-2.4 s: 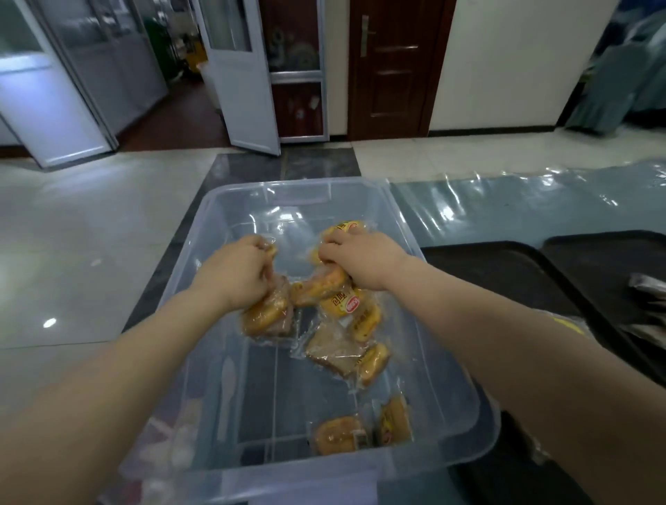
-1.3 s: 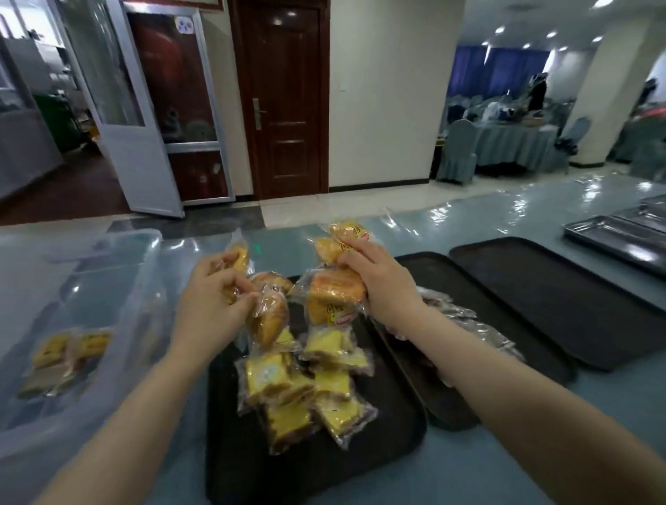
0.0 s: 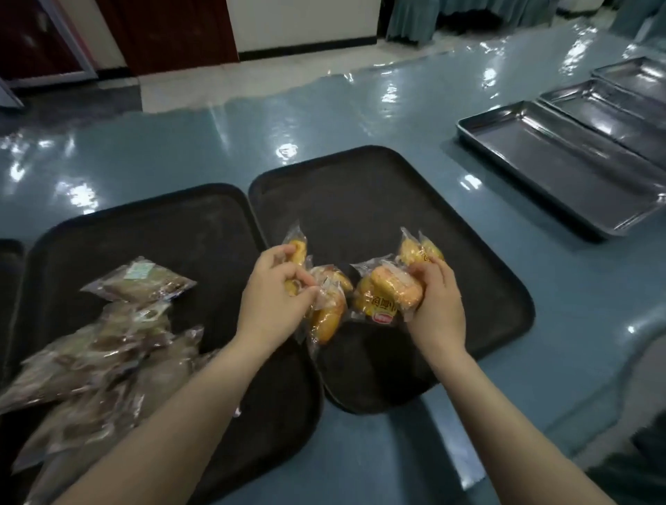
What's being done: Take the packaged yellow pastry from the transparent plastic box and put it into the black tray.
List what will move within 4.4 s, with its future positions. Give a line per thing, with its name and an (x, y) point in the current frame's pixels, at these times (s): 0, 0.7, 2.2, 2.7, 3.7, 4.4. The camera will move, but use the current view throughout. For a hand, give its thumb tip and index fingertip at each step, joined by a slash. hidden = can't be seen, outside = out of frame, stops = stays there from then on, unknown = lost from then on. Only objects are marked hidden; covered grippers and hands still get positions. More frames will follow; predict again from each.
bunch of wrapped yellow buns: (315, 292) (340, 275) hidden hidden hidden hidden
left hand: (317, 289)/(316, 288) (362, 307)/(333, 239) unknown
right hand: (400, 297)/(408, 267) (369, 311)/(383, 250) unknown

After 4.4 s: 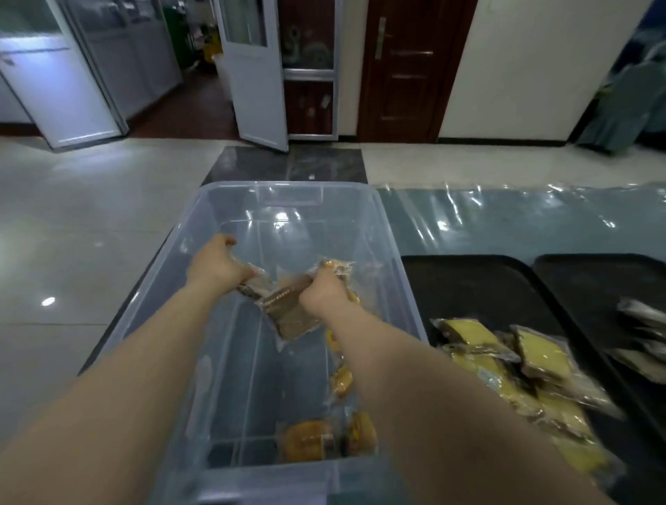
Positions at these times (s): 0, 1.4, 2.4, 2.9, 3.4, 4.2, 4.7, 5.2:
wrapped brown bread slice: (255, 284) (590, 305) (652, 363) (652, 363) (652, 363) hidden hidden hidden
wrapped brown bread slice: (291, 306) outside outside outside stops
bunch of wrapped yellow buns: (328, 435) hidden hidden hidden hidden hidden (325, 357) (316, 357)
transparent plastic box: (276, 333) (276, 333) (276, 333) (276, 333) (276, 333) (276, 333) (287, 318) (294, 318)
left hand: (254, 272)/(233, 242) outside outside outside (559, 350)/(577, 329) (215, 372)/(206, 328) (203, 361)/(161, 317) (208, 361)/(172, 323)
right hand: (305, 293)/(307, 289) outside/(661, 327) outside outside (612, 360)/(581, 362) (291, 400)/(282, 369) (327, 400)/(321, 376) (345, 369)/(282, 339)

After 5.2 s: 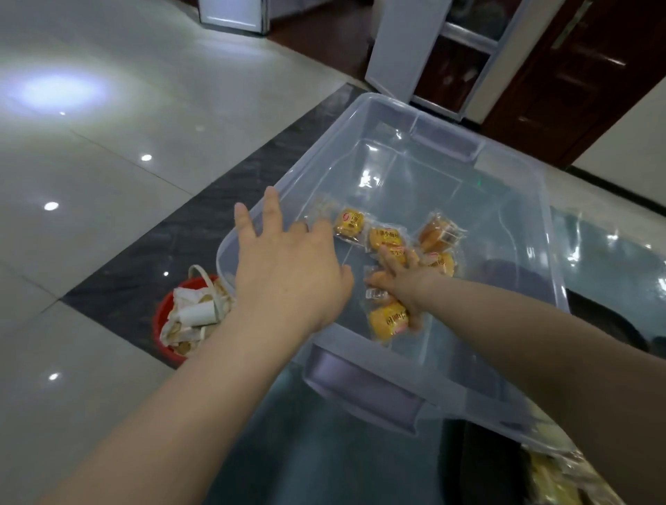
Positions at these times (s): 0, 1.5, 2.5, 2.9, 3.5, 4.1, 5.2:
bunch of wrapped yellow buns: (390, 307) (549, 181) (554, 230) (624, 303) outside outside outside
bunch of wrapped yellow buns: (439, 246) (439, 246) (420, 264) (471, 221) outside outside outside
transparent plastic box: (401, 260) (384, 263) stops
left hand: (348, 252)/(324, 203) (441, 242)/(440, 187) (426, 270)/(437, 253) (482, 236)/(496, 194) outside outside outside
right hand: (416, 332)/(366, 275) (558, 186)/(582, 134) (571, 236)/(593, 189) (645, 311)/outside outside outside outside

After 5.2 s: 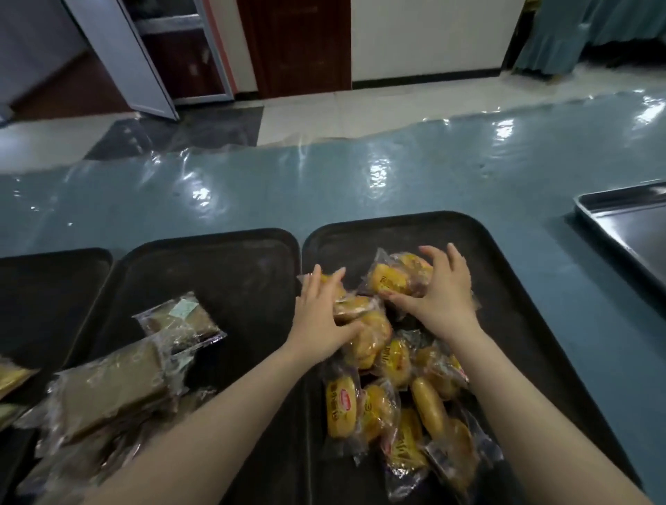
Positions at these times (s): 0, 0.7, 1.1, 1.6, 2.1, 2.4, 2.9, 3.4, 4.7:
bunch of wrapped yellow buns: (404, 275) (406, 289) stops
left hand: (366, 320)/(344, 265) (117, 460)/(115, 414) outside unknown
right hand: (391, 294)/(420, 248) (186, 423)/(174, 395) outside outside outside outside outside outside unknown

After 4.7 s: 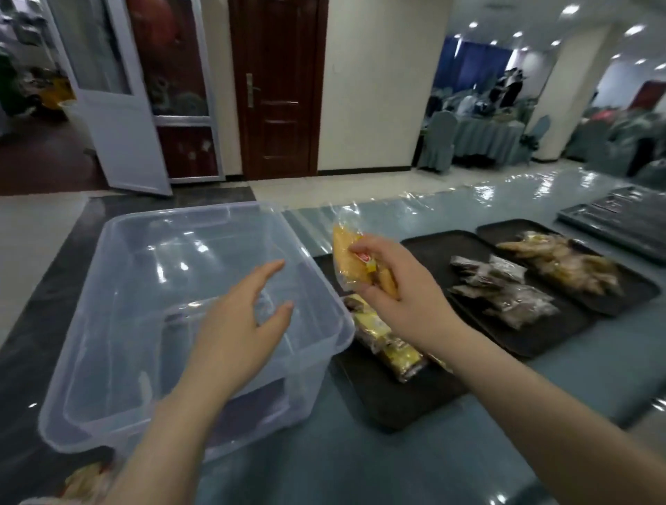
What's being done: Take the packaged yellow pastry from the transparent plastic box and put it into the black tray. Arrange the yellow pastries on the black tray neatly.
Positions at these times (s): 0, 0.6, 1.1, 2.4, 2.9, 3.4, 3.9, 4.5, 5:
pair of wrapped yellow buns: (361, 262) (605, 313) (596, 309) (608, 291) (600, 293) (600, 293) hidden hidden hidden
wrapped yellow cake slice: (368, 299) (368, 299) (368, 299) (368, 299) (368, 299) (368, 299) (368, 299) (367, 286) (359, 282)
wrapped yellow cake slice: (411, 298) (411, 298) (411, 298) (411, 298) (411, 298) (411, 298) (411, 298) (390, 274) (369, 259)
left hand: (292, 299)/(290, 256) (522, 308)/(519, 281) (543, 302)/(542, 286) (575, 288)/(568, 280) (537, 310)/(532, 299) (481, 337)/(477, 326) (419, 328)/(414, 318) (359, 301)/(362, 288) (357, 288)/(360, 277)
right hand: (353, 288)/(347, 249) (605, 328)/(619, 301) (600, 317)/(600, 299) (596, 288)/(588, 283) (562, 297)/(552, 291) (510, 312)/(499, 306) (443, 310)/(433, 303) (395, 289)/(387, 288) (385, 275)/(369, 267)

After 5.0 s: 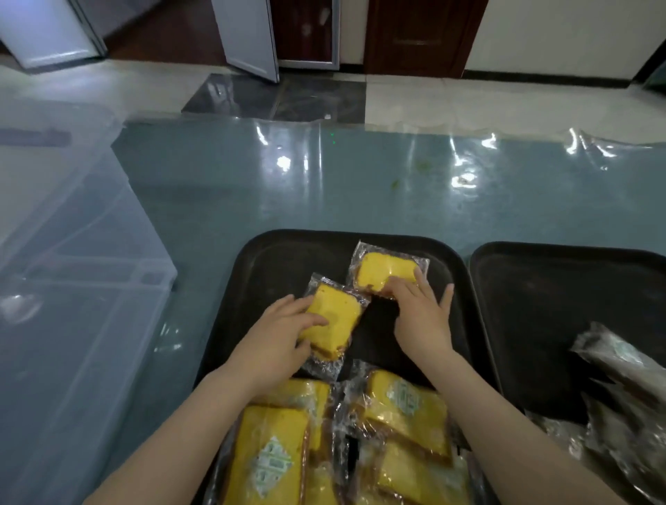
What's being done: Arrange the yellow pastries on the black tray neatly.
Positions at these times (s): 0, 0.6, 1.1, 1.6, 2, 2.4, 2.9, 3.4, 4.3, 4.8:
wrapped yellow cake slice: (332, 318) (318, 284) (304, 262) stops
wrapped yellow cake slice: (387, 273) (407, 266) (410, 264) (404, 267) stops
wrapped yellow cake slice: (404, 408) (404, 408) (404, 408) (404, 408) (392, 401) (412, 342) (419, 354) (416, 334) (420, 346) (420, 346)
wrapped yellow cake slice: (300, 401) (300, 401) (300, 401) (300, 401) (297, 410) (296, 416) (307, 347) (301, 329) (304, 334) (304, 334)
wrapped yellow cake slice: (418, 474) (418, 474) (418, 474) (418, 474) (418, 474) (418, 474) (418, 474) (418, 474) (411, 490) (432, 466)
wrapped yellow cake slice: (268, 458) (268, 458) (268, 458) (268, 458) (268, 458) (268, 458) (268, 458) (268, 458) (275, 453) outside
left hand: (311, 336)/(331, 313) (323, 286)/(300, 265) (343, 290)/(320, 258) (336, 323)/(331, 280) (303, 415)/(290, 365) (307, 451)/(281, 367) (292, 347)/(292, 331) (277, 355)/(301, 329) (326, 454)/(313, 408) outside/(305, 459)
right hand: (405, 314)/(382, 285) (405, 306)/(411, 284) (395, 303)/(397, 276) (406, 310)/(397, 293) (398, 405)/(386, 379) (429, 348)/(419, 310) (413, 377)/(386, 357) (408, 361)/(387, 343) (404, 476)/(400, 430) (430, 444)/(428, 398)

